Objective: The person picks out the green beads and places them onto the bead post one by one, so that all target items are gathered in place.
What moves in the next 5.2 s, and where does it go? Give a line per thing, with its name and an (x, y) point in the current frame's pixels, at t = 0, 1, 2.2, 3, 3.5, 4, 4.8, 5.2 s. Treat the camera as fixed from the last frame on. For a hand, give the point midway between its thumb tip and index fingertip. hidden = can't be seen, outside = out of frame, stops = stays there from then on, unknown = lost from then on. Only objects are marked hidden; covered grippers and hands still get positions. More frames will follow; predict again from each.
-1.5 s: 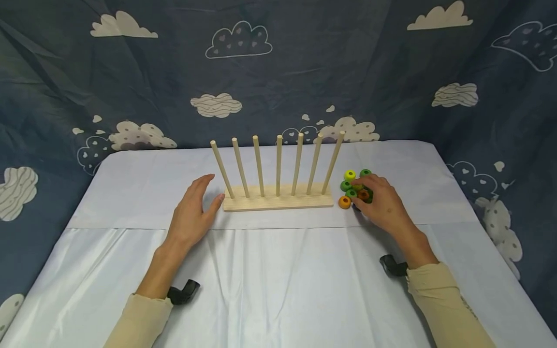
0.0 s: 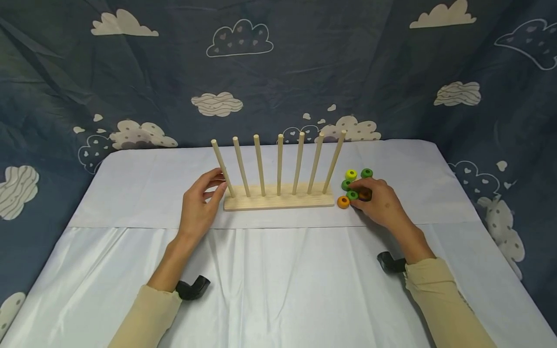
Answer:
green wooden bead: (352, 195) (354, 179) (349, 170) (341, 165) (334, 162) (332, 158) (321, 152) (315, 149)
right hand: (357, 195) (361, 178) (354, 170) (348, 166) (343, 162) (341, 159) (332, 153) (326, 151)

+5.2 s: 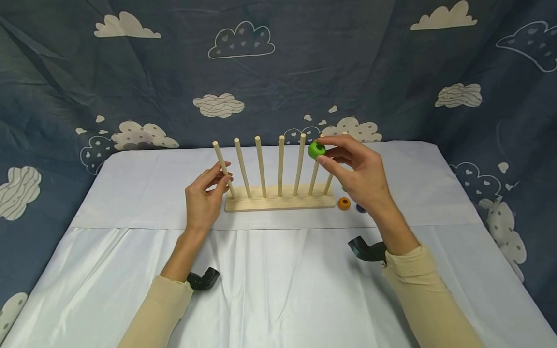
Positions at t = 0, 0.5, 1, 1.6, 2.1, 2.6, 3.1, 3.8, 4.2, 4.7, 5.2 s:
green wooden bead: (317, 150) (313, 146) (301, 146) (293, 141) (288, 138) (285, 135) (284, 137) (280, 193) stops
right hand: (327, 152) (322, 149) (311, 149) (302, 144) (298, 140) (292, 139) (292, 141) (299, 142) (311, 146) (320, 150) (334, 152)

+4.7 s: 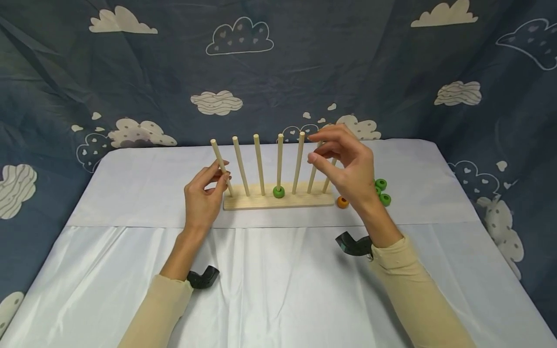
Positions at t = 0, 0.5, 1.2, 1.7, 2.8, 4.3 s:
right hand: (319, 149) (333, 150) (350, 151) (356, 152) (356, 164) (354, 182)

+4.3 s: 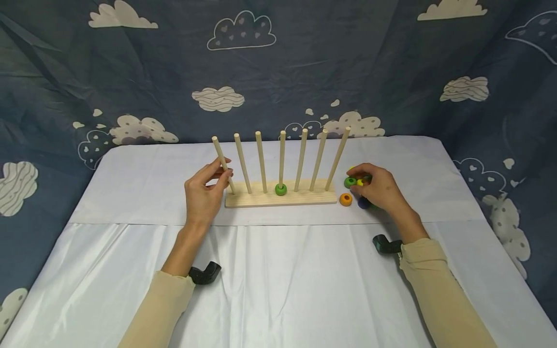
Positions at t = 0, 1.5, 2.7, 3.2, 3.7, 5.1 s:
green wooden bead: (350, 182) (353, 161) (359, 143) (358, 137) (349, 134) (315, 132)
right hand: (357, 180) (359, 160) (364, 143) (365, 137) (359, 135) (323, 136)

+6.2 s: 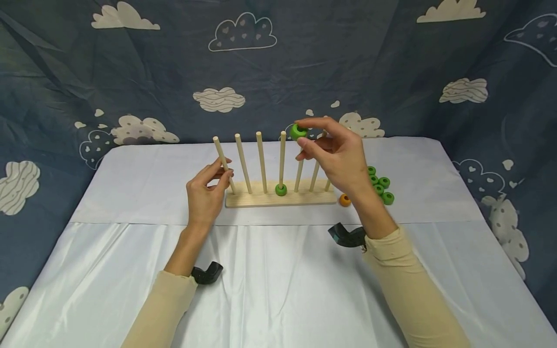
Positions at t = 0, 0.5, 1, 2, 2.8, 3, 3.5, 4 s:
green wooden bead: (299, 131) (293, 131) (288, 131) (281, 184) stops
right hand: (307, 135) (302, 134) (297, 133) (295, 137) (307, 147) (312, 149) (327, 152) (338, 155)

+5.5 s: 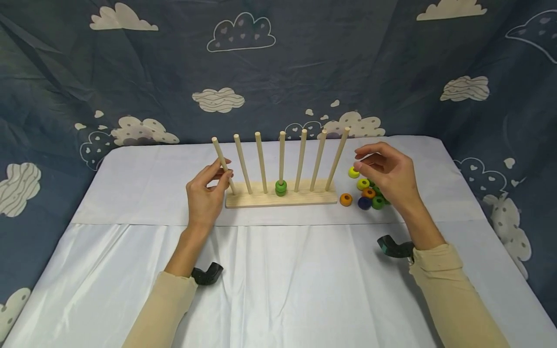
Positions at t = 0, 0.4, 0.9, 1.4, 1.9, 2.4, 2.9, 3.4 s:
right hand: (363, 158) (371, 160) (379, 162) (383, 165) (393, 169) (398, 174) (396, 180) (392, 180)

